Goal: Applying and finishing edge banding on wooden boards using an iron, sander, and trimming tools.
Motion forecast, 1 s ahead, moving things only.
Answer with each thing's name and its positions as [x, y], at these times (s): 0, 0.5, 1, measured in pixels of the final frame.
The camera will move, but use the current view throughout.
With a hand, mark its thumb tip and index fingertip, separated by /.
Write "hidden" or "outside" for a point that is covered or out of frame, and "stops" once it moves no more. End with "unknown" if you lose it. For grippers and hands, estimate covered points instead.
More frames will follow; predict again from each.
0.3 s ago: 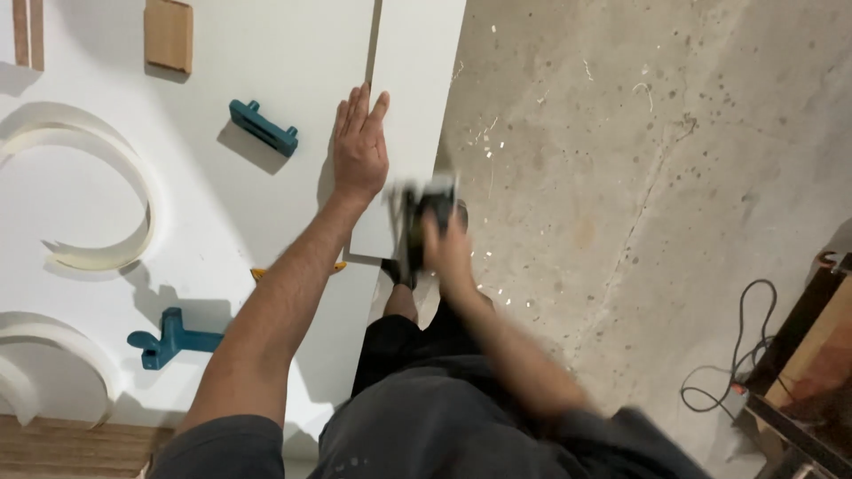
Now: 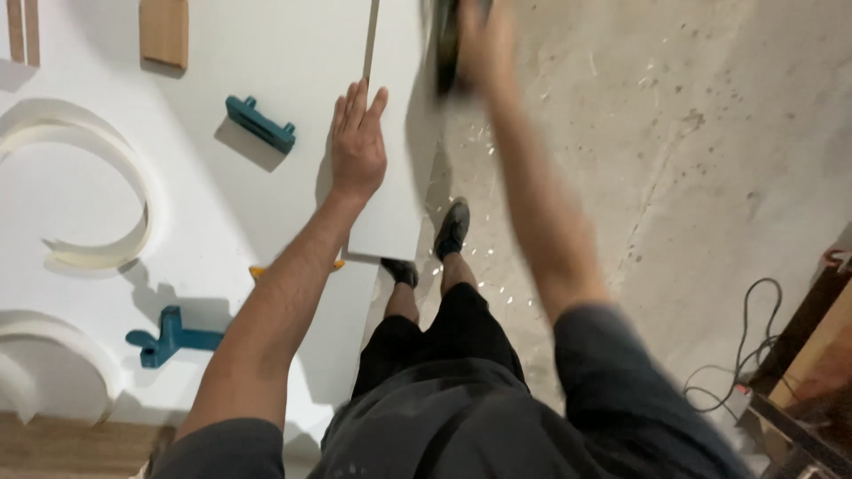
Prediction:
black hand sanding block: [450, 47] [456, 49] [351, 359]
right hand: [448, 117]/[447, 118] [466, 43]/[462, 64] [328, 382]/[340, 369]

